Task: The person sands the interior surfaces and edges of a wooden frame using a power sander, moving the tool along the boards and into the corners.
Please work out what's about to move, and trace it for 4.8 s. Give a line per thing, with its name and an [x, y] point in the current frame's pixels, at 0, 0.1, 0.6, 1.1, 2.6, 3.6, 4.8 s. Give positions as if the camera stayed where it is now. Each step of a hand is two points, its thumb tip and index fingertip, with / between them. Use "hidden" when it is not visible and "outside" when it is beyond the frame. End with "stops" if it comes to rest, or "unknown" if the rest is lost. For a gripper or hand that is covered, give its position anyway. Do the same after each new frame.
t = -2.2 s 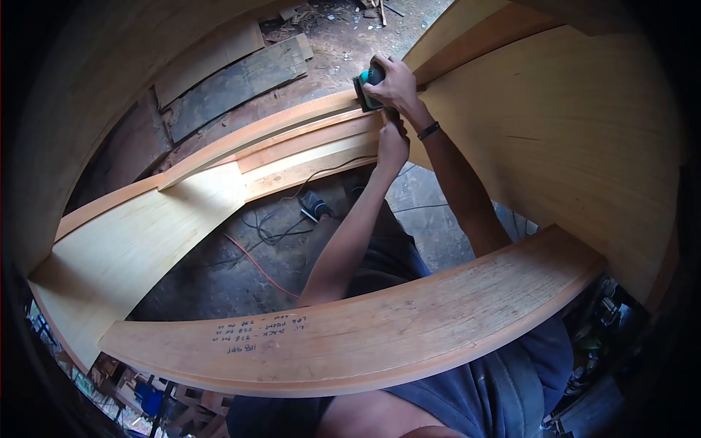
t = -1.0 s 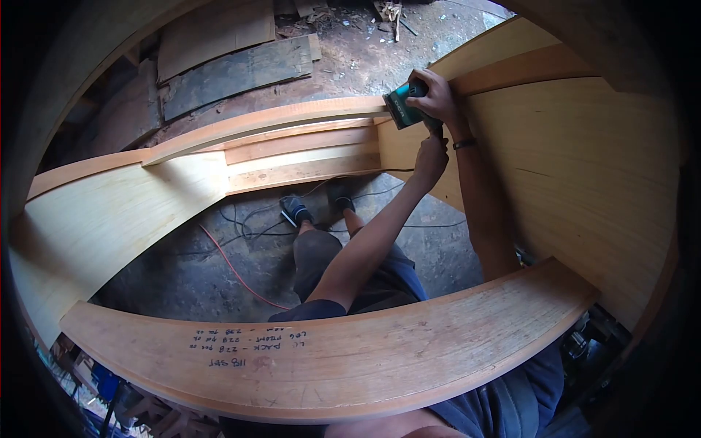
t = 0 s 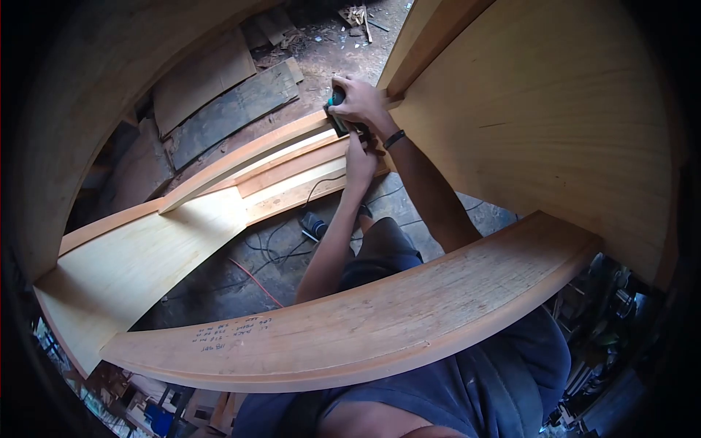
teal and black power sander: [343, 111] [358, 108] [373, 102] [370, 100] [307, 121] [321, 116] [341, 110]
left hand: [373, 141]/[362, 126] [388, 133]/[378, 120] [407, 128]/[384, 101] [409, 130]/[377, 103] [330, 157]/[318, 136] [348, 152]/[329, 122] [367, 147]/[344, 118]
right hand: [331, 109]/[335, 88] [346, 105]/[351, 85] [363, 98]/[366, 78] [363, 96]/[367, 78] [295, 118]/[298, 95] [305, 113]/[312, 91] [329, 104]/[339, 86]

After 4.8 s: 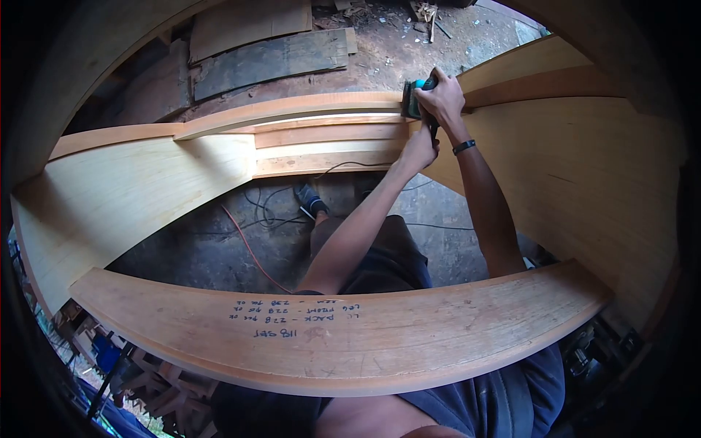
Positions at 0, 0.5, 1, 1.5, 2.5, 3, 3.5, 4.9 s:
teal and black power sander: [421, 101] [384, 101] [420, 100] [350, 102] [269, 115] [278, 110] [235, 118] [205, 122]
left hand: [430, 145]/[418, 110] [400, 139]/[382, 105] [436, 143]/[418, 104] [369, 140]/[353, 108] [293, 151]/[273, 119] [297, 150]/[284, 114] [255, 150]/[242, 122] [217, 149]/[209, 121]
right hand: [415, 91]/[427, 78] [379, 90]/[389, 72] [422, 89]/[431, 74] [346, 92]/[356, 73] [262, 107]/[272, 84] [274, 100]/[285, 83] [227, 110]/[236, 90] [196, 111]/[205, 92]

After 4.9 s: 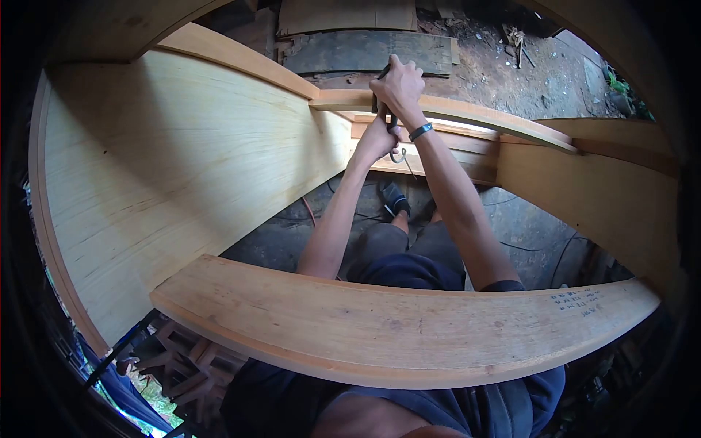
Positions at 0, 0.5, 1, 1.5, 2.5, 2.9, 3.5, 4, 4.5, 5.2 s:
teal and black power sander: [384, 96] [381, 99] [409, 98] [484, 110] [528, 127] [516, 122] [495, 116] [446, 107] [399, 101] [347, 96]
left hand: [394, 131]/[384, 97] [390, 133]/[378, 100] [416, 140]/[402, 102] [487, 148]/[477, 117] [529, 163]/[520, 131] [519, 159]/[512, 126] [503, 154]/[493, 122] [458, 148]/[450, 114] [407, 141]/[400, 105] [352, 140]/[344, 102]
right hand: [380, 80]/[392, 64] [374, 83]/[386, 66] [396, 87]/[408, 69] [482, 100]/[493, 85] [533, 116]/[539, 104] [519, 110]/[525, 97] [499, 105]/[505, 90] [449, 94]/[458, 80] [397, 86]/[409, 72] [341, 79]/[354, 68]

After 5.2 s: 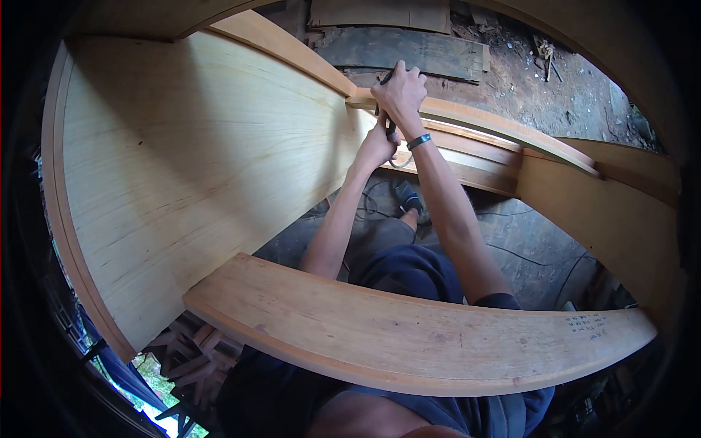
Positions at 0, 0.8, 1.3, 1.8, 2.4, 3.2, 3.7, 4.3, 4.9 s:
teal and black power sander: [389, 99] [402, 100] [442, 107] [419, 105] [365, 96] [369, 96] [391, 95] [375, 97] [429, 107]
left hand: [389, 143]/[384, 104] [401, 145]/[395, 102] [444, 147]/[436, 111] [419, 146]/[417, 108] [363, 131]/[355, 96] [362, 130]/[355, 92] [395, 129]/[386, 92] [366, 135]/[361, 98] [419, 146]/[412, 107]
right hand: [385, 82]/[398, 72] [398, 82]/[412, 73] [443, 89]/[456, 83] [419, 89]/[435, 80] [356, 77]/[370, 68] [353, 75]/[365, 65] [384, 77]/[403, 65] [358, 77]/[373, 66] [420, 88]/[435, 77]

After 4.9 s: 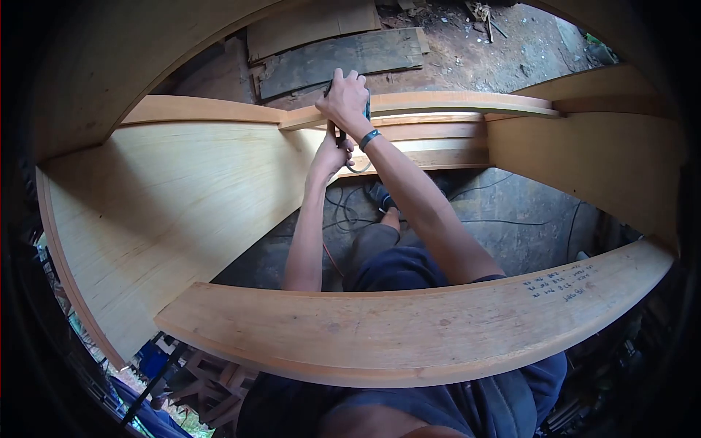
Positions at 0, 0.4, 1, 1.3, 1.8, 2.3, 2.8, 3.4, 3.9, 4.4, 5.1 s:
teal and black power sander: [344, 108] [401, 105] [483, 97] [515, 100] [514, 100] [448, 98] [383, 105] [430, 99] [474, 99] [427, 100] [315, 116]
left hand: [346, 148]/[331, 114] [407, 149]/[390, 113] [489, 137]/[476, 107] [518, 139]/[511, 107] [524, 138]/[510, 103] [462, 138]/[448, 106] [401, 140]/[379, 109] [445, 138]/[427, 100] [489, 138]/[473, 104] [444, 138]/[427, 104] [331, 150]/[315, 116]
right hand: [328, 95]/[339, 80] [390, 92]/[399, 77] [480, 83]/[488, 71] [517, 85]/[522, 76] [517, 85]/[521, 76] [448, 83]/[453, 70] [376, 91]/[384, 77] [427, 85]/[432, 72] [476, 84]/[481, 73] [425, 85]/[431, 72] [308, 100]/[315, 86]

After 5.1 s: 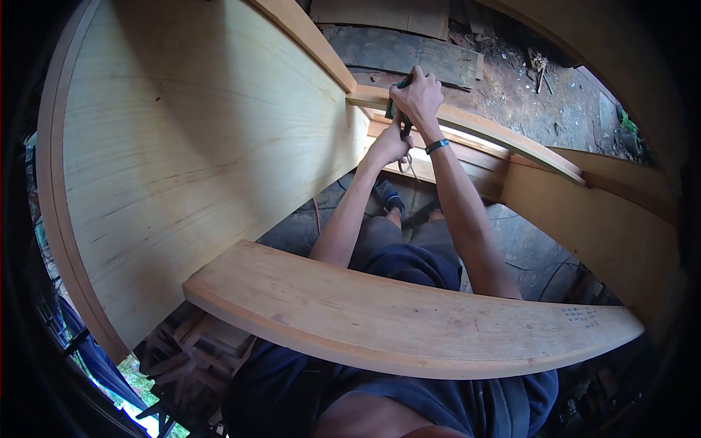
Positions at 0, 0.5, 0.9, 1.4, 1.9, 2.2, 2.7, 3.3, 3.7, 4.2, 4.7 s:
teal and black power sander: [401, 103] [366, 93] [372, 94] [437, 109] [515, 139] [549, 153] [581, 173] [587, 176] [585, 172] [580, 172] [566, 165]
left hand: [403, 141]/[398, 102] [366, 133]/[361, 96] [366, 133]/[362, 97] [434, 150]/[432, 112] [507, 176]/[504, 140] [540, 191]/[539, 163] [575, 207]/[575, 182] [584, 209]/[586, 188] [584, 207]/[584, 184] [578, 207]/[578, 180] [565, 202]/[562, 178]
right hand: [402, 85]/[412, 74] [362, 78]/[374, 68] [362, 79]/[377, 67] [436, 97]/[450, 85] [517, 127]/[526, 117] [554, 145]/[561, 136] [587, 165]/[591, 162] [592, 169]/[598, 166] [590, 167]/[596, 162] [586, 166]/[592, 162] [571, 158]/[579, 154]

